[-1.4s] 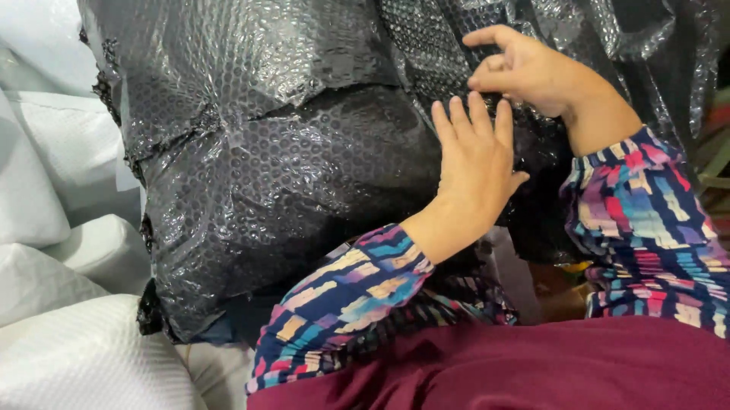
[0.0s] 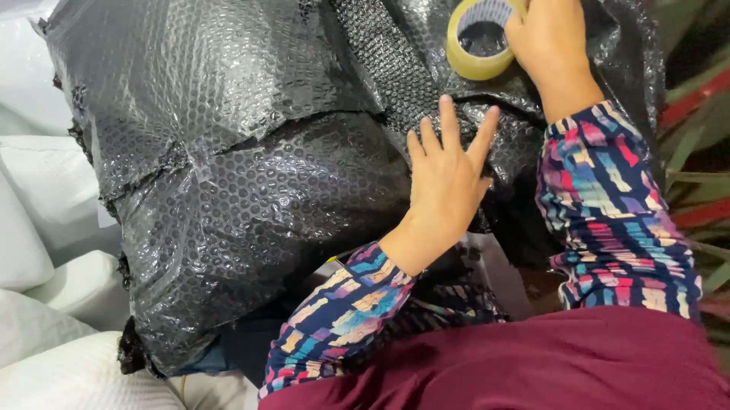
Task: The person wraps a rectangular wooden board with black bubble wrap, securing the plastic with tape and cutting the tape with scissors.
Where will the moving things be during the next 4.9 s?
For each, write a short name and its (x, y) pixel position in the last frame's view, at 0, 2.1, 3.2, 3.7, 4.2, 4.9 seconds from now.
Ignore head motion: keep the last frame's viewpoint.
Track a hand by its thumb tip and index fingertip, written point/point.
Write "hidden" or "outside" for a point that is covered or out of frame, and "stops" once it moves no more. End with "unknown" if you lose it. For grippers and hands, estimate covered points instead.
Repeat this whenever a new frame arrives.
black bubble-wrapped package: (234, 177) hidden (204, 184) (242, 100) (222, 140) (230, 154)
left hand: (489, 179)/(489, 113) (23, 166)/outside (37, 106)/(51, 118) outside (201, 106)/(159, 46) (59, 195)/(24, 180)

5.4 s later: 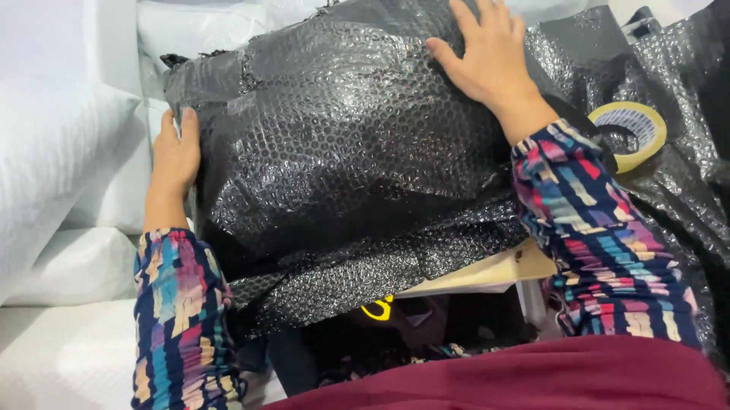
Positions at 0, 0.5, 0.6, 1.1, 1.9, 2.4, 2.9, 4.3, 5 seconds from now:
black bubble-wrapped package: (359, 148) (368, 138) (369, 138) (375, 140) (393, 158) (385, 170) (388, 171) (395, 178) (395, 181)
left hand: (191, 109)/(176, 109) (238, 78)/(188, 87) (237, 77)/(186, 85) (248, 76)/(194, 54) (378, 161)/(348, 98) (383, 203)/(385, 150) (371, 204)/(383, 163) (353, 248)/(347, 221) (298, 242)/(289, 232)
right hand: (430, 42)/(448, 0) (447, 25)/outside (447, 27)/outside (474, 49)/(506, 15) (419, 190)/(409, 120) (427, 209)/(397, 174) (387, 309)/(375, 279) (406, 242)/(406, 218) (377, 242)/(376, 215)

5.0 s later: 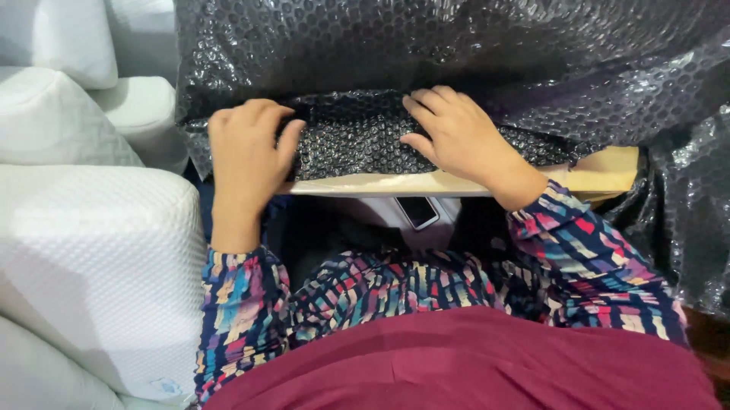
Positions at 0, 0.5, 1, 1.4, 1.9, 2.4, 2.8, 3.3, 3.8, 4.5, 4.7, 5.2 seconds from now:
black bubble-wrapped package: (439, 57) (442, 66) (413, 60) (416, 46) (443, 43) (439, 48) (434, 50) (428, 55) (426, 54) (419, 59) (425, 61) (442, 48)
left hand: (306, 128)/(294, 115) (376, 134)/(366, 102) (480, 138)/(480, 104) (518, 130)/(512, 91) (513, 131)/(511, 93) (513, 132)/(510, 92) (514, 131)/(509, 94) (519, 141)/(512, 100) (518, 146)/(509, 105) (516, 140)/(506, 104) (517, 139)/(506, 104) (483, 147)/(488, 114)
right hand: (403, 139)/(405, 104) (413, 140)/(417, 106) (526, 110)/(532, 88) (726, 113)/(722, 80) (688, 110)/outside (673, 98)/outside (715, 133)/(726, 95) (709, 155)/outside (595, 168)/(580, 172) (580, 164)/(582, 164) (588, 167)/(583, 161) (527, 125)/(530, 109)

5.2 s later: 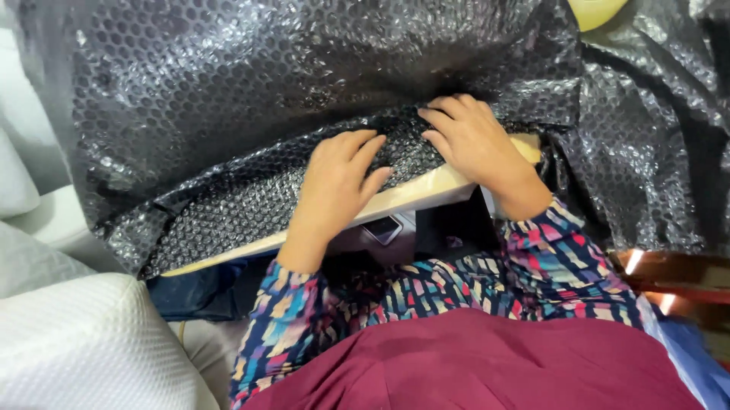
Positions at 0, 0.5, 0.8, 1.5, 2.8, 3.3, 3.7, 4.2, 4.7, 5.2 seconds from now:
black bubble-wrapped package: (319, 85) (323, 77) (326, 83) (323, 84) (324, 90) (315, 66) (299, 60) (287, 73) (300, 99) (308, 102)
left hand: (386, 164)/(381, 132) (324, 160)/(311, 136) (272, 170)/(264, 154) (183, 208)/(161, 191) (270, 229)/(239, 180) (122, 203)/(128, 191) (117, 202)/(89, 188) (101, 253)/(102, 235) (107, 246)/(82, 232) (138, 232)/(96, 235)
right hand: (424, 131)/(426, 114) (361, 143)/(357, 126) (356, 147)/(350, 125) (361, 147)/(352, 121) (376, 141)/(376, 135) (353, 64)/(368, 80) (339, 33)/(369, 61) (359, 75)/(373, 86) (283, 216)/(289, 197) (180, 270)/(147, 232)

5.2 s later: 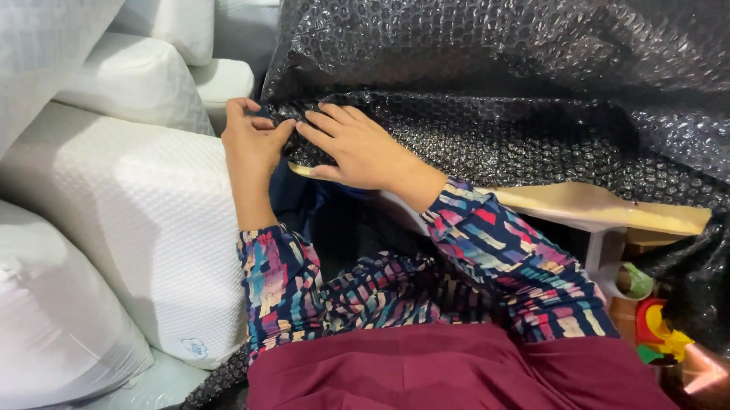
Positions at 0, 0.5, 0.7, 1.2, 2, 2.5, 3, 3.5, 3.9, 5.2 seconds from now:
black bubble-wrapped package: (502, 74) (489, 73) (490, 70) (507, 39) (479, 70) (487, 72) (480, 77) stops
left hand: (287, 125)/(256, 111) (278, 141)/(283, 120) (269, 99)/(268, 97) (257, 57)/(262, 70) (258, 109)/(253, 99) (284, 108)/(260, 105) (274, 122)/(287, 118) (299, 123)/(283, 114) (300, 126)/(294, 103) (285, 116)/(292, 100)
right hand: (311, 174)/(302, 128) (315, 192)/(305, 128) (342, 165)/(329, 116) (378, 35)/(391, 42) (354, 156)/(363, 151) (332, 124)/(329, 111) (329, 96)/(317, 103) (336, 101)/(332, 111) (350, 85)/(344, 98) (317, 140)/(318, 117)

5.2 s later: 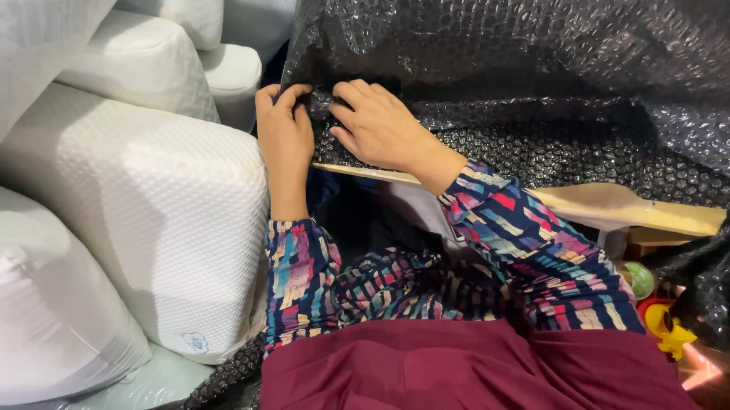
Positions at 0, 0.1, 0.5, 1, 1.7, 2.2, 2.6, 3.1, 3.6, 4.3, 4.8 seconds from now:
black bubble-wrapped package: (508, 74) (507, 72) (520, 68) (514, 71) (532, 75) (530, 73) (535, 75) (545, 70) (570, 61) (565, 39) (582, 39)
left hand: (300, 106)/(308, 89) (300, 106)/(309, 88) (310, 110)/(309, 84) (301, 115)/(306, 95) (359, 121)/(346, 103) (375, 124)/(359, 104) (385, 122)/(367, 104) (436, 121)/(430, 93) (502, 137)/(504, 113) (700, 184)/(716, 155) outside
right hand: (333, 132)/(335, 108) (333, 132)/(329, 106) (337, 137)/(327, 109) (342, 146)/(328, 113) (382, 142)/(378, 116) (412, 121)/(407, 117) (409, 129)/(402, 120) (461, 125)/(474, 97) (691, 154)/(719, 126) outside outside

